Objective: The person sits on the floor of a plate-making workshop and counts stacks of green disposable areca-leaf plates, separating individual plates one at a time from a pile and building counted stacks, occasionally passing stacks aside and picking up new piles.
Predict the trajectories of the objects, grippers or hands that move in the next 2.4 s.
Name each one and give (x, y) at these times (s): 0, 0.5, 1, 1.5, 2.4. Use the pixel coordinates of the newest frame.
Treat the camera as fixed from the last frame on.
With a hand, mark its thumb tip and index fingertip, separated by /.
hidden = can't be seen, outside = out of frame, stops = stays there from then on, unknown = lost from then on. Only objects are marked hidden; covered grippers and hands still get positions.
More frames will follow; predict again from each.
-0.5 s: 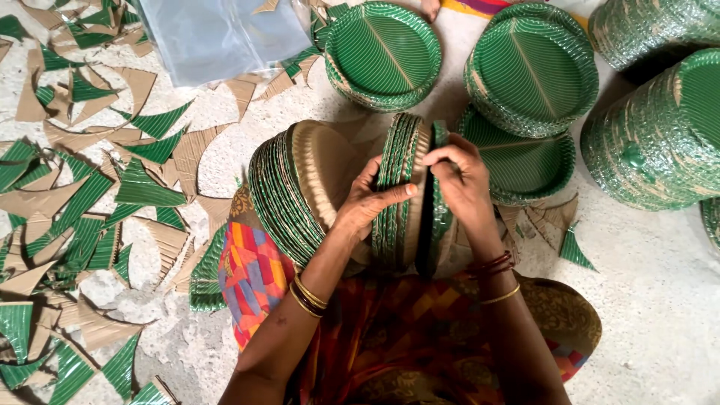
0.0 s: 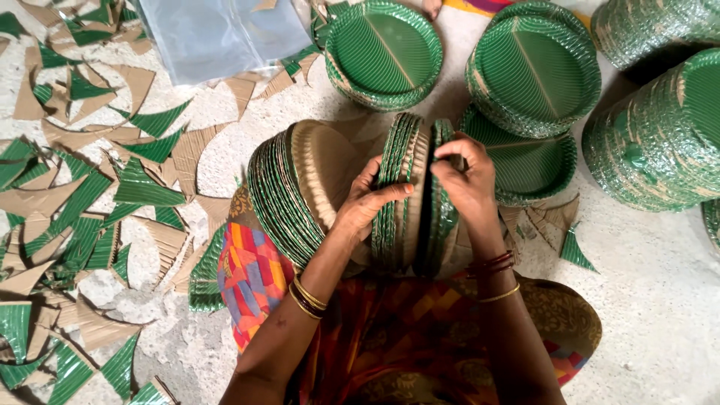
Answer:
right hand: (434, 164)/(437, 153) (436, 168)/(418, 147) (435, 168)/(417, 152) (430, 164)/(425, 139) (427, 176)/(432, 141)

